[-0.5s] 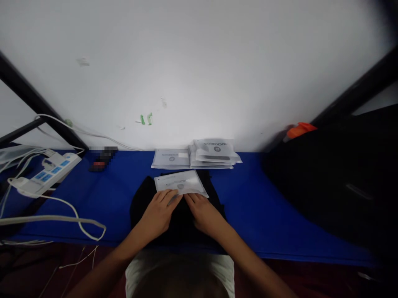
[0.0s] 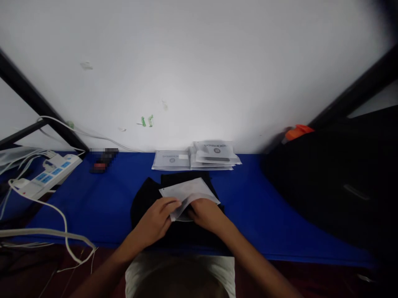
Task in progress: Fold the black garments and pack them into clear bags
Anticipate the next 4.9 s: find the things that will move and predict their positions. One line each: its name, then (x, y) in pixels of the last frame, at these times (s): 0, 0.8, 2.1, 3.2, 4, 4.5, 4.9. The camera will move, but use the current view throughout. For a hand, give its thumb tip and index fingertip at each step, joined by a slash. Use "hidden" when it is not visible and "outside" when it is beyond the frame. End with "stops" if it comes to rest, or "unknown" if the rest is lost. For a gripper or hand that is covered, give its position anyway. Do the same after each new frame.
frosted clear zip bag with logo: (188, 195) (184, 196) (215, 146) stops
black fabric garment: (176, 228) (176, 228) (179, 209) (181, 205) (171, 213) (163, 201) (181, 200)
left hand: (171, 214)/(184, 206) (159, 203)/(159, 206) (160, 249)/(163, 229) (153, 205)/(154, 206) (142, 215)/(134, 209) (131, 191)/(124, 187) (169, 197)/(165, 182)
right hand: (185, 207)/(181, 199) (207, 195)/(201, 184) (203, 221)/(204, 189) (219, 216)/(213, 213) (205, 207)/(205, 209) (204, 213)/(199, 211) (202, 215)/(196, 211)

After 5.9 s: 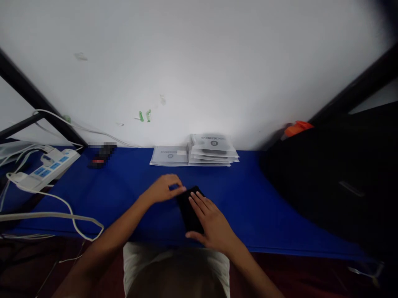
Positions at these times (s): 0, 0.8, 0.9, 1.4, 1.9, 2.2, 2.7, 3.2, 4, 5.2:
frosted clear zip bag with logo: (170, 156) (176, 187) (172, 190) (178, 197) (189, 194) (182, 198) (184, 209) (216, 142) (214, 140) (218, 138)
black fabric garment: (192, 209) (178, 219) (178, 223) (185, 210) (193, 195) hidden hidden hidden hidden hidden
left hand: (183, 188)/(182, 187) (158, 210)/(177, 194) (159, 219)/(180, 199) (171, 231)/(194, 214) (166, 217)/(175, 220) (162, 214)/(171, 217) (172, 220)/(179, 222) (160, 219)/(163, 209) (183, 183)/(182, 173) (180, 177)/(179, 165)
right hand: (187, 233)/(188, 198) (196, 227)/(178, 211) (191, 222)/(173, 206) (177, 208)/(167, 195) (174, 224)/(169, 216) (185, 211)/(180, 212) (200, 217)/(180, 200) (214, 150)/(213, 135) (206, 151)/(208, 136) (185, 185)/(180, 174)

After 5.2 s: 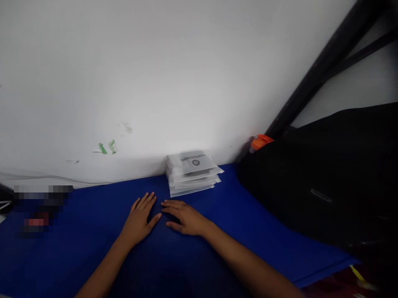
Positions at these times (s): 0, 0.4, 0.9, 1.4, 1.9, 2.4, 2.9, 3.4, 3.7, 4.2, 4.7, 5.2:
frosted clear zip bag with logo: (195, 162) (195, 162) (195, 162) (195, 162) (195, 162) (195, 162) (195, 162) (191, 162) (175, 192) (156, 247) (152, 239) (151, 242)
right hand: (167, 227)/(160, 211) (167, 226)/(159, 211) (167, 225)/(160, 211) (166, 226)/(159, 211) (166, 225)/(159, 211) (166, 225)/(159, 211) (176, 209)/(167, 203) (201, 174)/(194, 162) (189, 199)/(178, 188) (169, 255)/(159, 240) (186, 265)/(181, 261) (182, 266)/(180, 271)

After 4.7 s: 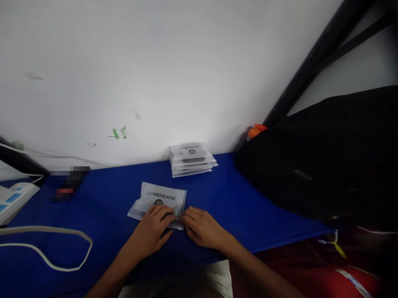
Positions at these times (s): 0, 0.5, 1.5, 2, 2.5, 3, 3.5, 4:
frosted clear zip bag with logo: (159, 204) (157, 204) (155, 206) (148, 199) (148, 183) (151, 172) stops
black fabric garment: hidden hidden hidden (151, 218) (164, 230) (181, 217) (159, 219) (152, 216)
left hand: (168, 227)/(175, 219) (176, 225)/(179, 226) (153, 218)/(156, 215) (145, 211)/(152, 200) (143, 200)/(145, 190) (184, 227)/(178, 194) (142, 213)/(136, 191) (95, 214)/(103, 201)
right hand: (186, 226)/(181, 224) (182, 225)/(180, 230) (182, 224)/(172, 224) (150, 211)/(146, 203) (176, 242)/(165, 240) (196, 220)/(178, 209) (182, 225)/(172, 214) (194, 214)/(183, 208)

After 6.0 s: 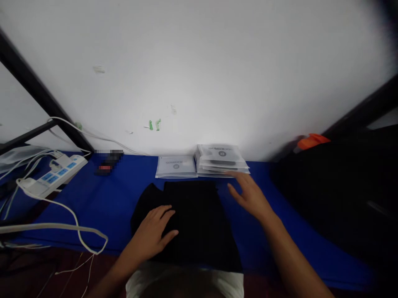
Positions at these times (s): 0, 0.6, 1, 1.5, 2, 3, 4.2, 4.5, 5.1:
frosted clear zip bag with logo: (221, 154) (216, 152) (178, 203) (173, 206) (189, 203) (189, 206) (177, 165) stops
black fabric garment: hidden hidden hidden hidden hidden hidden (201, 222) (202, 218) (197, 210)
left hand: (175, 233)/(175, 214) (178, 229)/(174, 199) (171, 211)/(177, 211) (197, 224)/(201, 226) (161, 213)/(165, 214) (173, 215)/(178, 216) (176, 176)/(175, 165) (203, 231)/(203, 192) (189, 217)/(192, 190)
right hand: (229, 185)/(224, 175) (229, 164)/(227, 156) (198, 213)/(188, 207) (204, 222)/(196, 223) (222, 211)/(212, 212) (192, 238)/(177, 226) (218, 224)/(200, 223) (218, 221)/(199, 210) (218, 219)/(201, 203)

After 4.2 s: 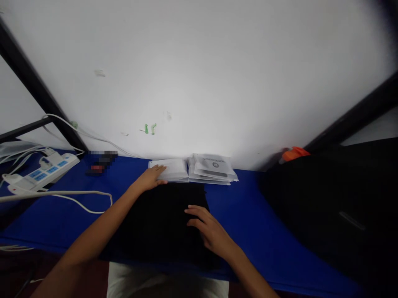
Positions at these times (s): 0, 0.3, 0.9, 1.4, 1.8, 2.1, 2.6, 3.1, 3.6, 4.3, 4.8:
black fabric garment: (189, 227) (190, 222) (186, 214) (178, 215) (165, 209) (172, 214) (174, 211) (171, 219) (171, 221) stops
left hand: (168, 179)/(168, 169) (189, 235)/(192, 196) (177, 221)/(181, 194) (161, 213)/(167, 196) (130, 195)/(127, 180) (146, 211)/(158, 202) (153, 179)/(155, 176) (148, 196)/(150, 194) (144, 244)/(148, 231) (155, 235)/(149, 202) (152, 230)/(147, 201)
right hand: (204, 229)/(187, 227) (205, 226)/(187, 214) (206, 224)/(190, 207) (209, 227)/(192, 224) (215, 214)/(200, 211) (203, 226)/(196, 210) (203, 184)/(202, 185) (189, 208)/(190, 203) (212, 255)/(206, 249) (215, 178)/(210, 164) (223, 175)/(213, 165)

